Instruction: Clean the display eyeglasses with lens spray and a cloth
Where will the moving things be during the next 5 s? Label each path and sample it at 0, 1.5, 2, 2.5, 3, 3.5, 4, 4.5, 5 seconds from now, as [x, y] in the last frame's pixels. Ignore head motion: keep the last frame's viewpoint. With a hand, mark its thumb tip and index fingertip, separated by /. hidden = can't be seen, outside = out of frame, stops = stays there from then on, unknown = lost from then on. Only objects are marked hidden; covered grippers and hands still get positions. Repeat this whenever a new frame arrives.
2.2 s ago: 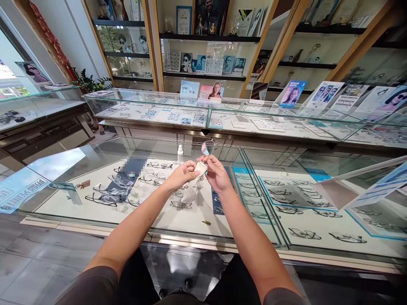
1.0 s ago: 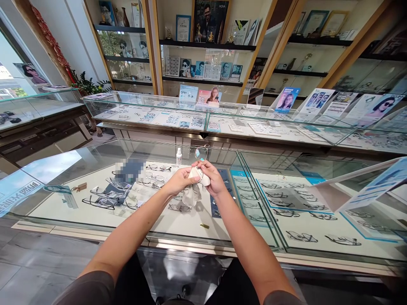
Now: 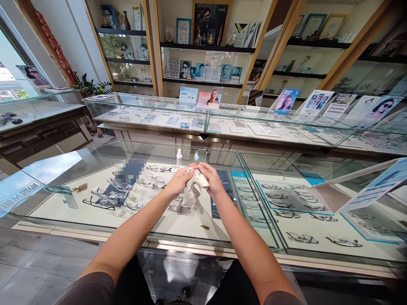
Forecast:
thin metal-framed eyeglasses: [197, 163] [191, 170] [190, 172] [191, 172] [190, 173] stops
cream cleaning cloth: [194, 184] [182, 181] [182, 180] [182, 180] [182, 178] [182, 177] [182, 175] [184, 171] [185, 171]
left hand: [197, 170]/[201, 170] [182, 156]/[186, 165] [181, 156]/[189, 163] [186, 159]/[189, 161] [186, 160]/[184, 163] [186, 159]/[187, 164] [191, 167]/[189, 166] [193, 173]/[189, 165] [194, 170]/[190, 164]
right hand: [198, 166]/[195, 169] [191, 172]/[193, 176] [188, 174]/[191, 178] [189, 173]/[192, 177] [190, 172]/[193, 176] [188, 173]/[191, 177] [192, 170]/[193, 175] [192, 171]/[194, 176] [190, 174]/[193, 177]

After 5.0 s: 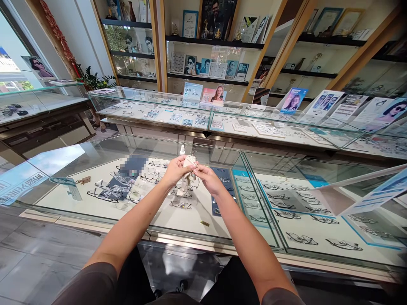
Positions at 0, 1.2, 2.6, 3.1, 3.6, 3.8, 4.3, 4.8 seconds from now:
thin metal-framed eyeglasses: [193, 172] [194, 171] [194, 169] [192, 170] [201, 162] [200, 165] [201, 167] [205, 132]
cream cleaning cloth: [188, 168] [189, 169] [188, 171] [184, 177] [185, 166] [185, 169] [185, 169] [163, 139]
left hand: [197, 167]/[194, 161] [199, 169]/[195, 166] [193, 160]/[187, 152] [190, 156]/[185, 153] [196, 167]/[192, 151] [199, 171]/[195, 152] [199, 168]/[194, 152] [192, 134]/[167, 107]
right hand: [193, 170]/[195, 174] [195, 169]/[197, 174] [195, 169]/[197, 172] [191, 171]/[190, 171] [206, 162]/[207, 167] [204, 167]/[206, 171] [205, 164]/[204, 169] [234, 151]/[254, 123]

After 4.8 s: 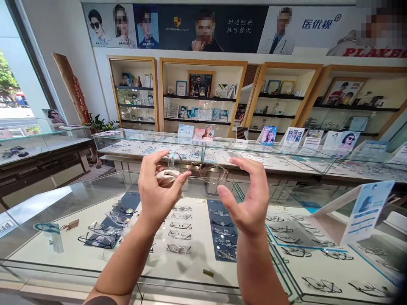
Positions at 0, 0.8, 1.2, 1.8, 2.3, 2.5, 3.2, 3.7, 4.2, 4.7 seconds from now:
left hand: [188, 172]/[170, 153] [185, 174]/[167, 159] [185, 173]/[172, 159] [187, 173]/[174, 162] [185, 174]/[174, 161] [185, 173]/[174, 160] [189, 169]/[173, 154] [190, 169]/[170, 153] [192, 170]/[173, 153] [195, 174]/[176, 155]
right hand: [220, 184]/[230, 164] [206, 181]/[216, 163] [212, 176]/[219, 158] [215, 174]/[226, 159] [215, 174]/[224, 161] [215, 174]/[224, 161] [212, 175]/[224, 160] [215, 175]/[223, 157] [227, 170]/[226, 160] [232, 167]/[229, 164]

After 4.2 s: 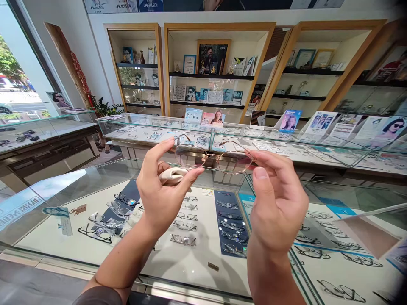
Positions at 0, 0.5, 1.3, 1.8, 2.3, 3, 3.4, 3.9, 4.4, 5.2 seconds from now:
thin metal-framed eyeglasses: [213, 157] [217, 162] [219, 163] [220, 164] [217, 163] [209, 166] [211, 175] [213, 180] [206, 160] [193, 171]
cream cleaning cloth: [172, 175] [176, 177] [178, 177] [178, 177] [173, 180] [171, 175] [181, 180] [182, 179] [184, 177] [170, 174]
left hand: [201, 166]/[174, 143] [204, 172]/[178, 146] [206, 173]/[181, 148] [207, 174]/[181, 148] [207, 173]/[177, 150] [198, 166]/[177, 142] [209, 179]/[200, 143] [207, 180]/[204, 150] [205, 172]/[200, 179] [191, 174]/[186, 179]
right hand: [254, 169]/[252, 154] [261, 166]/[257, 161] [263, 168]/[261, 164] [263, 167]/[263, 164] [256, 164]/[256, 163] [248, 170]/[243, 168] [218, 174]/[214, 181] [216, 177]/[213, 189] [209, 171]/[206, 175] [212, 184]/[215, 194]

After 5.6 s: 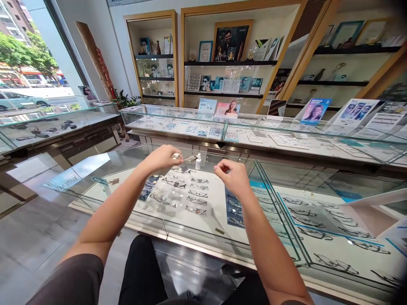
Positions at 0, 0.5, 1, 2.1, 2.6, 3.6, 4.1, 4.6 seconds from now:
thin metal-framed eyeglasses: [189, 159] [179, 178] [176, 182] [189, 171] [218, 168] stops
cream cleaning cloth: [176, 157] [172, 180] [168, 185] [182, 168] [203, 178] [205, 175] stops
left hand: [181, 162]/[181, 164] [170, 182]/[171, 183] [168, 186]/[169, 187] [181, 173]/[181, 172] [217, 166]/[215, 168] stops
right hand: [216, 168]/[218, 175] [229, 206]/[234, 213] [231, 206]/[235, 202] [233, 207]/[234, 201] [231, 181]/[234, 178] [219, 171]/[223, 170] [218, 171]/[224, 171] [216, 172]/[219, 173]

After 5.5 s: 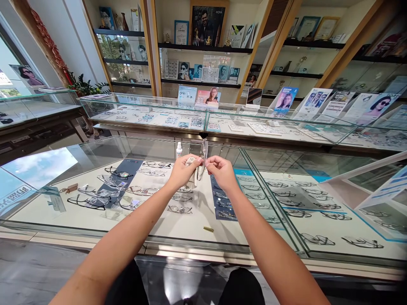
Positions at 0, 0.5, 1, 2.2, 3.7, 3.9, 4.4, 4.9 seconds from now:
thin metal-framed eyeglasses: [202, 159] [201, 155] [205, 156] [199, 149] [212, 154] [214, 153] [214, 155] [211, 154]
cream cleaning cloth: [191, 169] [188, 168] [192, 168] [183, 164] [188, 176] stops
left hand: [204, 158]/[201, 163] [198, 156]/[199, 160] [203, 161]/[201, 166] [193, 152]/[192, 155] [197, 159]/[196, 158] [197, 159]/[196, 157] [191, 161]/[188, 151] [192, 162]/[185, 152]
right hand: [204, 164]/[206, 166] [216, 157]/[215, 159] [206, 160]/[223, 145] [210, 171]/[207, 159] [207, 161]/[203, 159] [212, 158]/[206, 158] [214, 157]/[208, 160] [211, 159]/[205, 161]

